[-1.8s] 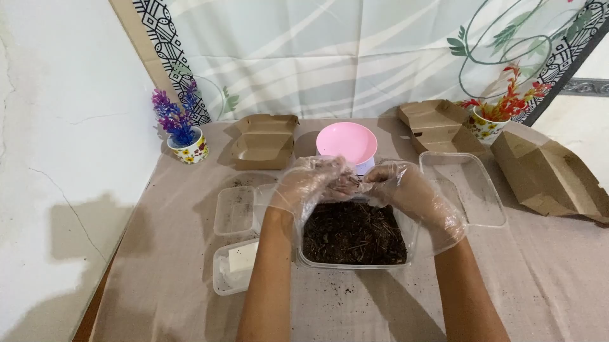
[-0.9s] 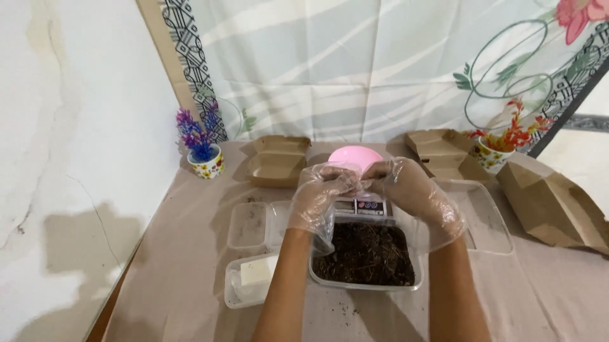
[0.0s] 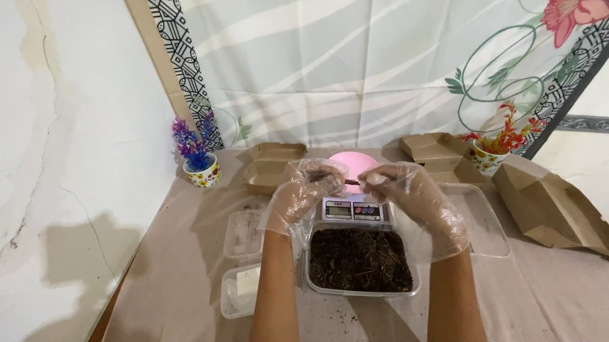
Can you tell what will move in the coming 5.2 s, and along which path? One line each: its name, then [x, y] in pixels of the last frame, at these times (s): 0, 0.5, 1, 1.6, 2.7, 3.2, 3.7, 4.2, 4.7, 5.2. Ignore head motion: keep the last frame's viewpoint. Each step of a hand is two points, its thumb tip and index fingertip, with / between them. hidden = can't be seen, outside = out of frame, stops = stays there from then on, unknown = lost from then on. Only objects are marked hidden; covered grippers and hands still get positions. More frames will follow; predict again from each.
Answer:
short brown twig: [352, 181] [367, 183] [410, 197] [461, 212] stops
small bunch of dark twigs and soil bits: [318, 177] [338, 180] [326, 177] [333, 188] [346, 204] [351, 216] [337, 217] [338, 213] [346, 209] [344, 200]
left hand: [345, 178]/[342, 174] [361, 183]/[356, 178] [351, 181]/[352, 169] [353, 191]/[355, 188] [369, 219]/[368, 210] [364, 231]/[365, 222] [349, 231]/[348, 227] [341, 231]/[344, 226] [357, 231]/[363, 226] [355, 214]/[360, 207]
right hand: [369, 178]/[361, 182] [369, 197]/[365, 191] [461, 194]/[474, 219] [367, 262]/[368, 253] [379, 241]/[376, 243] [373, 231]/[364, 229] [361, 267]/[368, 265] [362, 266]/[374, 259] [367, 217]/[361, 218] [368, 212]/[366, 213]

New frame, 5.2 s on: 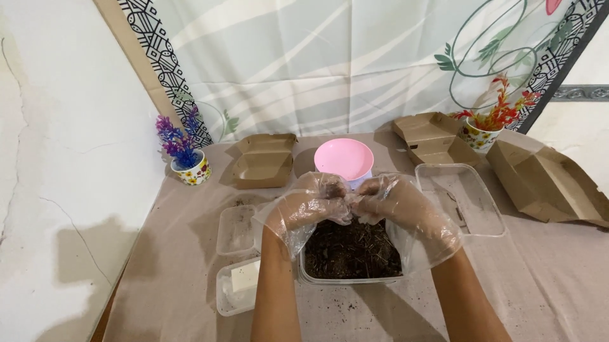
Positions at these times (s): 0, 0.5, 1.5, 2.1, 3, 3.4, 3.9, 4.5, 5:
thin brown twig: hidden hidden [346, 189] [352, 187] [417, 206] [446, 215] stops
small bunch of dark twigs and soil bits: [332, 192] [330, 192] [333, 181] [331, 176] [327, 190] [336, 202] [337, 205] [331, 198] [328, 199]
left hand: [345, 206]/[350, 197] [347, 201]/[352, 197] [348, 198]/[347, 184] [347, 193]/[346, 174] [342, 203]/[346, 197] [343, 214]/[344, 211] [349, 225]/[349, 214] [335, 206]/[336, 209] [339, 215]/[335, 212]
right hand: [358, 202]/[356, 203] [353, 204]/[353, 202] [350, 199]/[344, 195] [354, 194]/[351, 186] [381, 231]/[402, 225] [356, 242]/[370, 243] [353, 233]/[355, 232] [356, 228]/[351, 224] [368, 222]/[370, 226]

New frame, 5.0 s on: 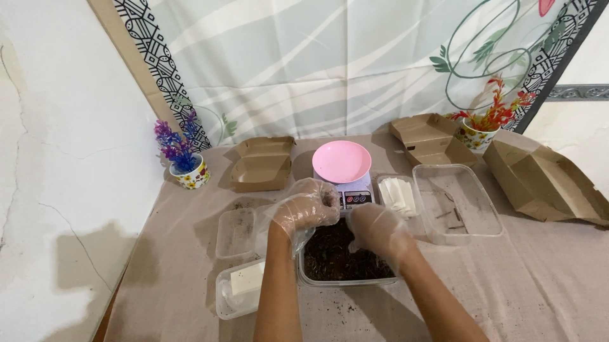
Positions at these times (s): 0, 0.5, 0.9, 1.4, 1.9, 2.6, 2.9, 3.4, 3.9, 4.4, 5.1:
dark curved twig: hidden hidden hidden hidden [339, 196] [345, 196] [343, 195] [393, 176] [416, 189] [442, 204] [442, 204]
small bunch of dark twigs and soil bits: [327, 199] [325, 197] [326, 198] [324, 195] [322, 188] [318, 182] [320, 183] [312, 180] [315, 182] [315, 182] [335, 200]
left hand: [338, 215]/[334, 213] [337, 211]/[338, 209] [338, 214]/[342, 211] [336, 213]/[338, 208] [341, 200]/[339, 191] [340, 196]/[343, 185] [342, 197]/[344, 186] [335, 190]/[336, 182] [336, 193]/[338, 184] [336, 192]/[338, 186] [350, 218]/[349, 211]
right hand: [367, 222]/[369, 226] [348, 225]/[350, 230] [372, 234]/[376, 239] [361, 227]/[358, 227] [346, 208]/[342, 205] [353, 204]/[352, 198] [348, 205]/[347, 197] [397, 181]/[398, 179] [415, 202]/[413, 204] [335, 245]/[356, 236] [353, 220]/[360, 220]

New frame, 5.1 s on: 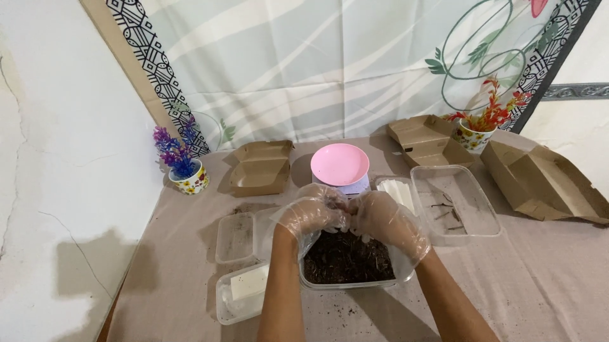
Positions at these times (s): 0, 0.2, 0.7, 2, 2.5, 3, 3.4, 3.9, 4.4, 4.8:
small dark twig: hidden hidden hidden hidden hidden hidden hidden hidden [350, 195] [367, 190]
small bunch of dark twigs and soil bits: [333, 203] [335, 205] [328, 196] [321, 203] [320, 200] [322, 195] [316, 193] [320, 192] [323, 190] [336, 190]
left hand: [348, 221]/[348, 214] [343, 219]/[345, 213] [348, 208]/[347, 202] [336, 222]/[339, 217] [338, 218]/[341, 210] [341, 214]/[346, 203] [339, 209]/[344, 200] [341, 202]/[342, 193] [335, 209]/[352, 197] [368, 200]/[361, 189]
right hand: [352, 223]/[358, 223] [346, 217]/[347, 218] [351, 211]/[348, 209] [377, 226]/[385, 228] [348, 213]/[346, 213] [346, 209]/[346, 208] [350, 213]/[347, 210] [345, 210]/[340, 202] [356, 207]/[350, 198] [379, 200]/[372, 195]

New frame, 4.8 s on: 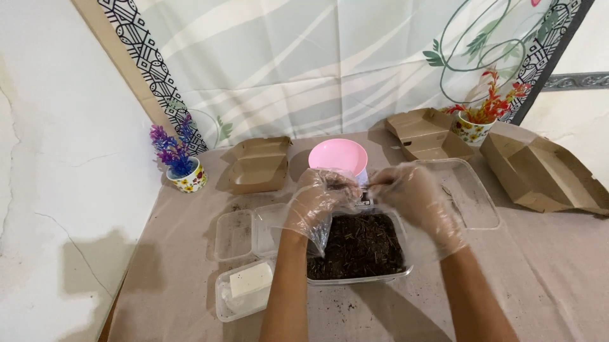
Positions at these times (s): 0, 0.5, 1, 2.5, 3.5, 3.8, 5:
small dark twig: [364, 185] [443, 218] stops
small bunch of dark twigs and soil bits: [334, 185] [323, 184] [324, 185] [330, 206] [326, 195] [322, 189] [316, 182]
left hand: [366, 196]/[359, 185] [349, 194]/[348, 193] [347, 192]/[348, 188] [337, 225]/[340, 219] [342, 210]/[343, 206] [339, 202]/[340, 198] [339, 196]/[340, 190]
right hand: [378, 195]/[371, 190] [440, 196]/[451, 189] [370, 234]/[378, 233] [355, 237]/[359, 239] [348, 207]/[344, 209] [348, 211]/[343, 208] [337, 198]/[338, 193]

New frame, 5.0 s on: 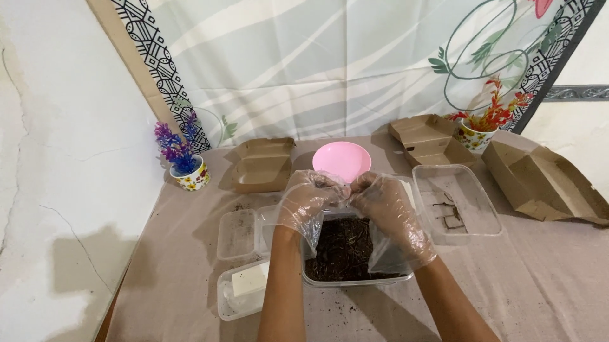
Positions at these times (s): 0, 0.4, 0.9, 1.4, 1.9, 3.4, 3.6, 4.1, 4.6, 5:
thin brown twig: [348, 187] [387, 178] [413, 193] [442, 209] stops
small bunch of dark twigs and soil bits: [322, 183] [322, 182] [320, 187] [321, 185] [329, 196] stops
left hand: [344, 198]/[345, 192] [348, 189]/[345, 188] [337, 197]/[341, 194] [335, 193]/[334, 188] [341, 205]/[341, 201] [341, 206]/[334, 207] [337, 205]/[331, 207] [338, 212]/[333, 213] [340, 214]/[341, 213] [339, 212]/[341, 211]
right hand: [342, 199]/[343, 194] [392, 182]/[391, 182] [441, 234]/[437, 185] [350, 240]/[356, 238] [354, 230]/[348, 226] [350, 229]/[351, 227] [347, 244]/[354, 238] [345, 234]/[352, 238] [352, 209]/[349, 213] [354, 219]/[349, 214]

